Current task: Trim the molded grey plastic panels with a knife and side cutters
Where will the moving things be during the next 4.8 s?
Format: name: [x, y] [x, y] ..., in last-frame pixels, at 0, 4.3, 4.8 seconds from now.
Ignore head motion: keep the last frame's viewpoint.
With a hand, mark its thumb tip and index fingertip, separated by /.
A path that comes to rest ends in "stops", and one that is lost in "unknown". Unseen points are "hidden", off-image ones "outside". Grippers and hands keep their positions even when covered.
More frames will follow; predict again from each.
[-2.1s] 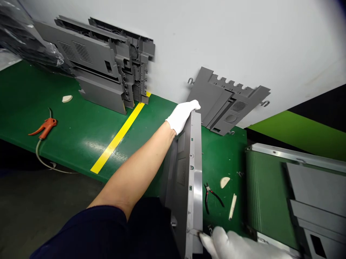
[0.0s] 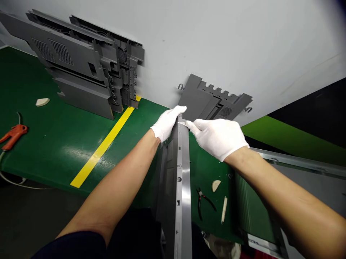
grey molded plastic panel: [177, 186] [182, 194] [182, 195]
left hand: [186, 106]/[181, 118] [195, 116]/[187, 119] [195, 117]/[186, 119]

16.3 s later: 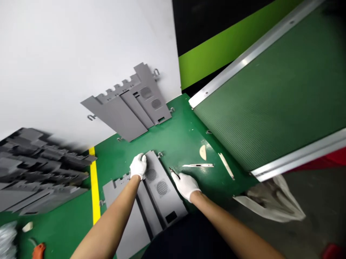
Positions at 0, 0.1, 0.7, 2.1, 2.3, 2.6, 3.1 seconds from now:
grey molded plastic panel: [145, 205] [142, 202] [141, 197] hidden [144, 196] [141, 194] [134, 187]
black-handled side cutters: [175, 173] [166, 168] [162, 164] hidden [162, 160] [161, 159] [190, 183]
right hand: [174, 173]/[178, 182] [166, 169]/[171, 176] [160, 164]/[166, 173] unknown

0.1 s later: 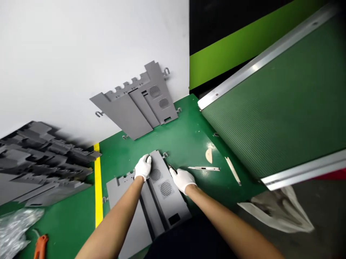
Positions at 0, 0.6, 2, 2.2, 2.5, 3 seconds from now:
grey molded plastic panel: [147, 201] [146, 196] hidden [149, 195] [147, 193] [142, 186]
black-handled side cutters: [172, 168] [168, 164] hidden [168, 160] [167, 159] [196, 185]
right hand: [172, 169]/[177, 177] [167, 164]/[172, 173] unknown

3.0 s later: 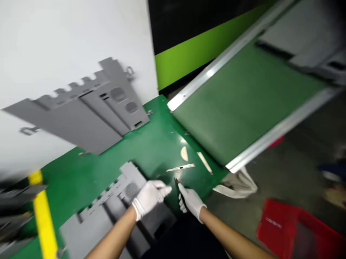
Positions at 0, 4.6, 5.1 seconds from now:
grey molded plastic panel: [116, 219] [116, 219] [135, 220]
black-handled side cutters: [178, 189] [199, 195] [155, 175]
left hand: [171, 186]/[165, 195] [217, 170]/[213, 168] [133, 165]/[133, 166]
right hand: [180, 182]/[179, 197] [197, 194]/[198, 203] [155, 175]/[161, 183]

